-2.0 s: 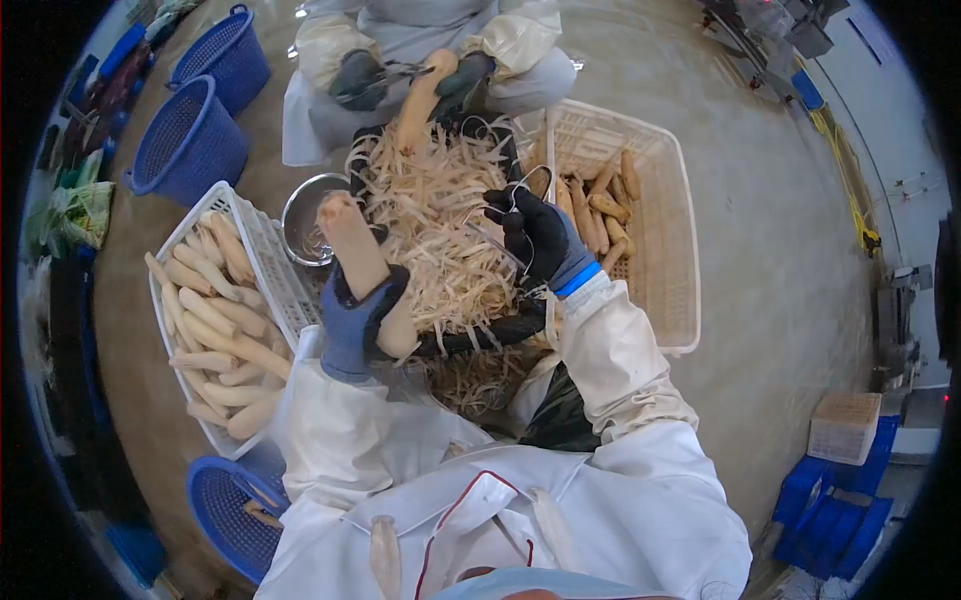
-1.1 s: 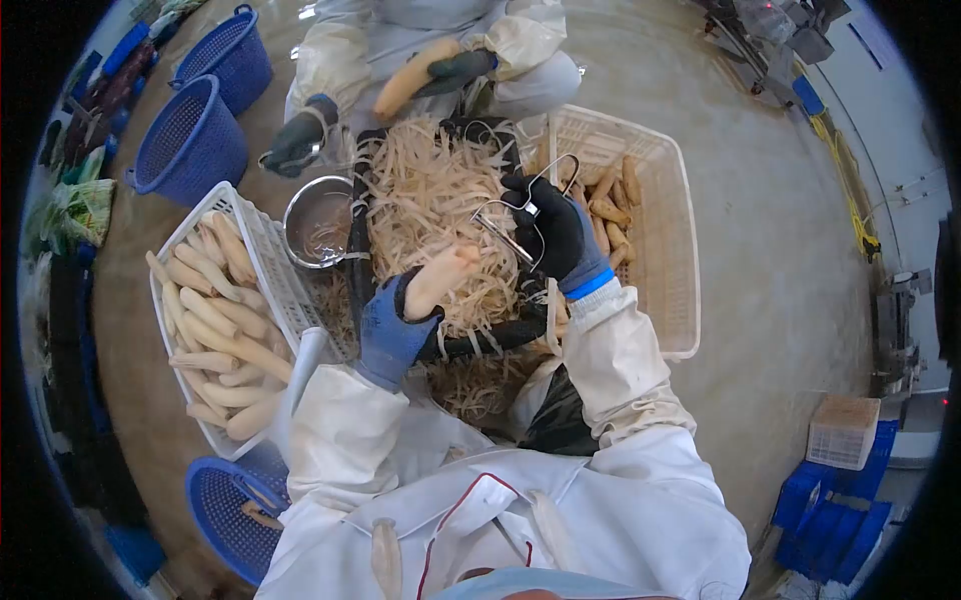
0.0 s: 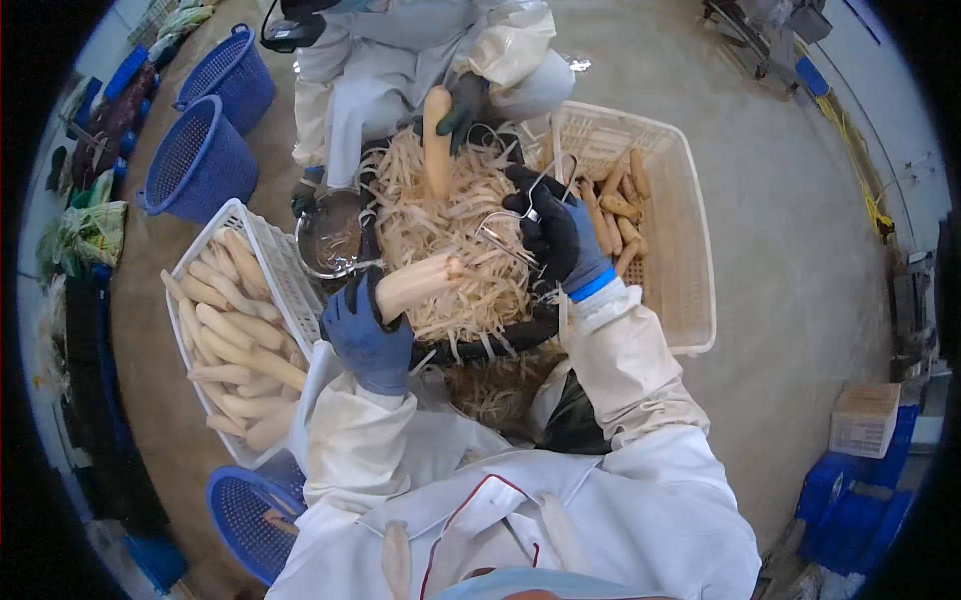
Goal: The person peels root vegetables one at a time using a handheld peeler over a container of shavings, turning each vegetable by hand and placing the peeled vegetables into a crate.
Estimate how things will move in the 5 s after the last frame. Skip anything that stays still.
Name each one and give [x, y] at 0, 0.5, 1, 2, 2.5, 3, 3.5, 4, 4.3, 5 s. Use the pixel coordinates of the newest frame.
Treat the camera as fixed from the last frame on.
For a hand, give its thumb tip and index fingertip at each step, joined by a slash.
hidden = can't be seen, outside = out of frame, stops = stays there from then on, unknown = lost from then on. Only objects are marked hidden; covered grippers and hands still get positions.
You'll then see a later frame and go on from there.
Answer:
metal handheld peeler: [526, 219] [499, 240] [490, 226] [598, 265] [585, 290] [483, 260] [513, 215] [473, 238] [543, 173] [472, 214]
long pale root vegetable: [399, 291] [363, 280] [267, 373] stops
tapered yellowish root vegetable: hidden hidden hidden hidden hidden [455, 261] [439, 296] [428, 297] [428, 305] [447, 301]
left hand: [393, 307]/[373, 270] [340, 304]/[314, 271] [341, 305]/[322, 283] [452, 344]/[456, 303] [452, 351]/[454, 305] [477, 295]/[488, 285] [458, 316]/[454, 296] [437, 318]/[451, 300] [441, 342]/[444, 302] [472, 347]/[442, 279]
right hand: [530, 187]/[513, 175] [494, 258]/[481, 251] [483, 255]/[482, 250] [589, 267]/[601, 267] [592, 302]/[581, 292] [479, 266]/[488, 272] [500, 223]/[494, 214] [463, 227]/[459, 216] [529, 162]/[524, 164] [477, 196]/[481, 189]

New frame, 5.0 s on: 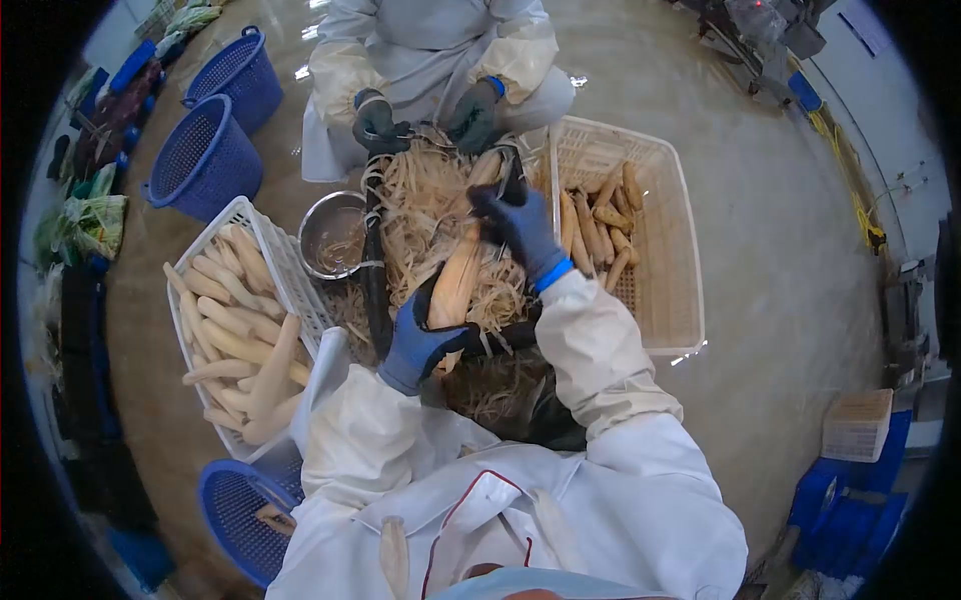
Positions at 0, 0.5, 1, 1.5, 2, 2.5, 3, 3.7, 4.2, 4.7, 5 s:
metal handheld peeler: [478, 214] [480, 208] [524, 181] [533, 178] [551, 175] [524, 193] [504, 220] [552, 170] [557, 175] [533, 201] [510, 210]
tapered yellowish root vegetable: [453, 291] [432, 287] [435, 284] [443, 279] [441, 280] [445, 285] [453, 286] [452, 293] [454, 293] [444, 280] [436, 305]
left hand: [476, 333]/[449, 271] [429, 312]/[444, 288] [430, 312]/[444, 277] [421, 306]/[452, 274] [432, 312]/[451, 280] [439, 311]/[456, 278] [453, 323]/[466, 282] [432, 315]/[457, 277] [448, 342]/[472, 290] [428, 304]/[454, 270] [446, 307]/[438, 264]
right hand: [482, 198]/[486, 192] [480, 220]/[477, 213] [523, 178]/[525, 170] [532, 175]/[534, 163] [543, 178]/[546, 163] [516, 202]/[514, 182] [502, 220]/[499, 202] [546, 169]/[545, 160] [562, 172]/[560, 164] [516, 206]/[523, 200] [440, 313]/[433, 298]

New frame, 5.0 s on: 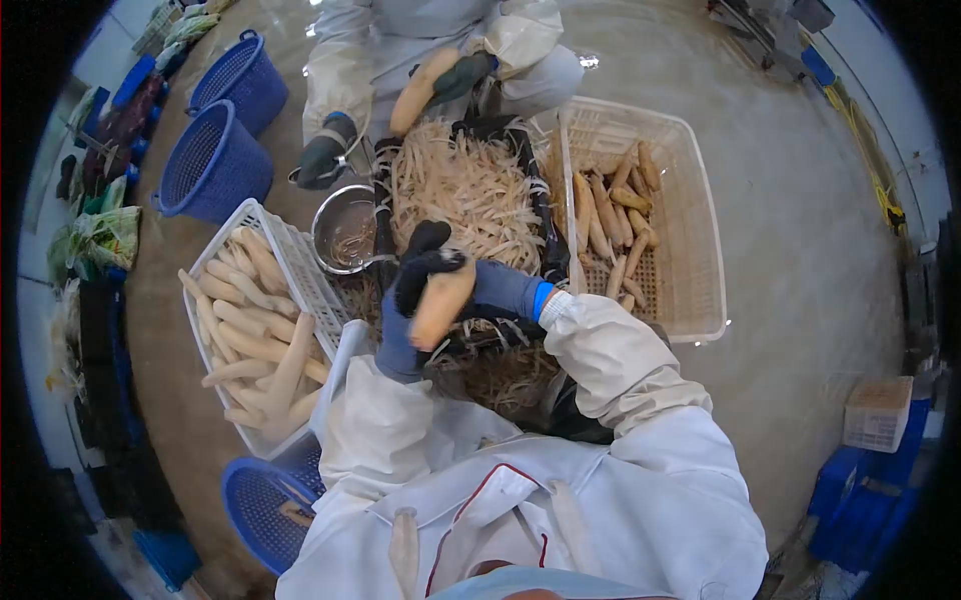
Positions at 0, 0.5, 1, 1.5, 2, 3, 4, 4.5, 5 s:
metal handheld peeler: [516, 198] [475, 217] [542, 154] [519, 167] [537, 178] [502, 183] [515, 188] [488, 193] [477, 228]
tapered yellowish root vegetable: [443, 300] [452, 268] [458, 279] [452, 282] [451, 284] [451, 285] [446, 277] [443, 274] [453, 291]
left hand: [452, 302]/[442, 258] [475, 294]/[459, 262] [476, 309]/[461, 263] [466, 311]/[462, 278] [459, 321]/[467, 298] [440, 302]/[461, 281] [445, 311]/[450, 270] [472, 311]/[437, 262] [475, 310]/[465, 285]
right hand: [449, 307]/[442, 292] [469, 248]/[478, 231] [531, 163]/[533, 153] [506, 193]/[502, 184] [530, 171]/[527, 164] [521, 178]/[518, 166] [503, 193]/[505, 183] [478, 212]/[487, 198] [454, 231]/[467, 195]

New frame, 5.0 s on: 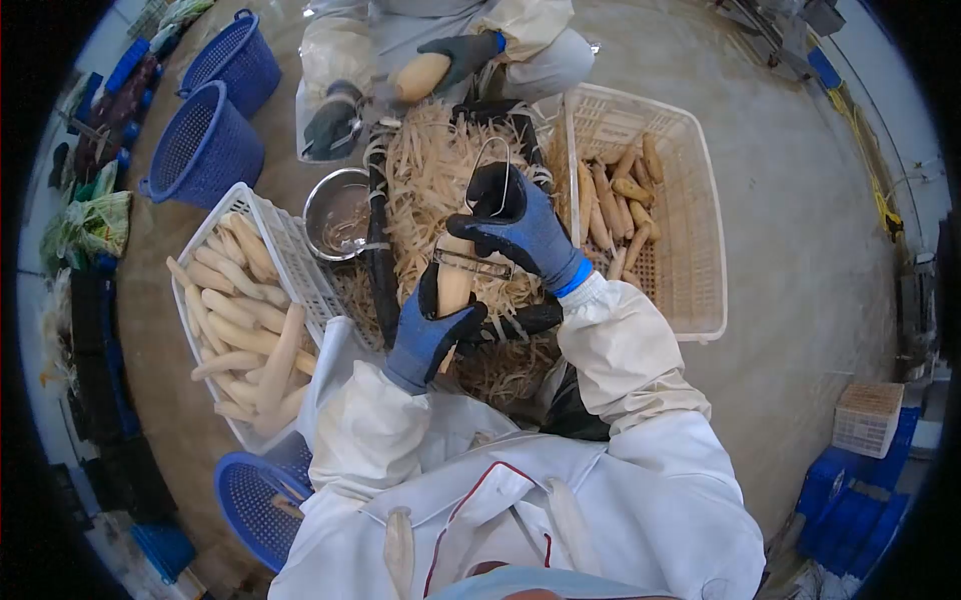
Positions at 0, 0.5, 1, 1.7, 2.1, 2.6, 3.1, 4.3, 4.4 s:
metal handheld peeler: [482, 222] [553, 166] [543, 167] [528, 176] [474, 234] [532, 160] [556, 161] [509, 203] [518, 181]
tapered yellowish root vegetable: [453, 288] [468, 284] [453, 279] [453, 287] [451, 307] [444, 296] [459, 295] [458, 313] [461, 318]
left hand: [477, 310]/[466, 282] [475, 328]/[459, 278] [470, 318]/[468, 287] [455, 317]/[471, 287] [466, 327]/[475, 293] [452, 318]/[471, 292] [455, 300]/[474, 287] [468, 351]/[493, 296] [464, 355]/[490, 300]
right hand: [457, 225]/[472, 186] [530, 155]/[526, 156] [518, 169]/[515, 177] [513, 178]/[506, 176] [479, 203]/[476, 208] [525, 155]/[519, 161] [543, 141]/[531, 149] [525, 156]/[509, 163] [525, 156]/[510, 166]

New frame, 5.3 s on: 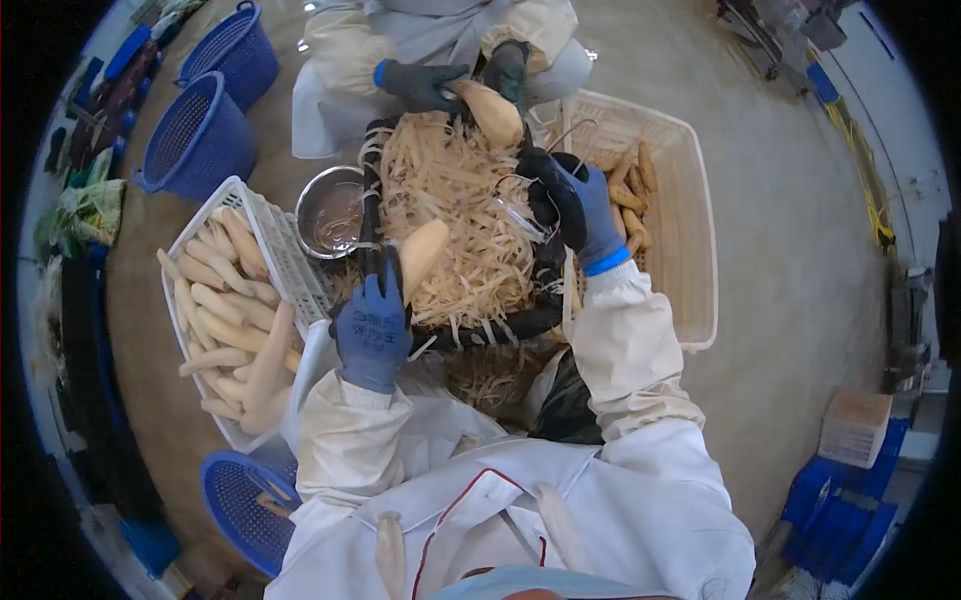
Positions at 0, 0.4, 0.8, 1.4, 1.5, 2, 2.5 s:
metal handheld peeler: [535, 192] [530, 188] [490, 203] [484, 249] [477, 261] hidden hidden
tapered yellowish root vegetable: [405, 270] [411, 236] [239, 292] stops
left hand: [398, 316]/[388, 252] [348, 300]/[326, 250] [352, 324]/[328, 284] [500, 350]/[502, 330] [504, 354]/[505, 332] [514, 387]/[516, 366] [513, 443]/[510, 424]
right hand: [538, 162]/[528, 169] [530, 165]/[526, 165] [480, 192]/[480, 196] [480, 266]/[485, 251] [480, 280]/[485, 263] [486, 314]/[486, 299] [479, 381]/[482, 353]

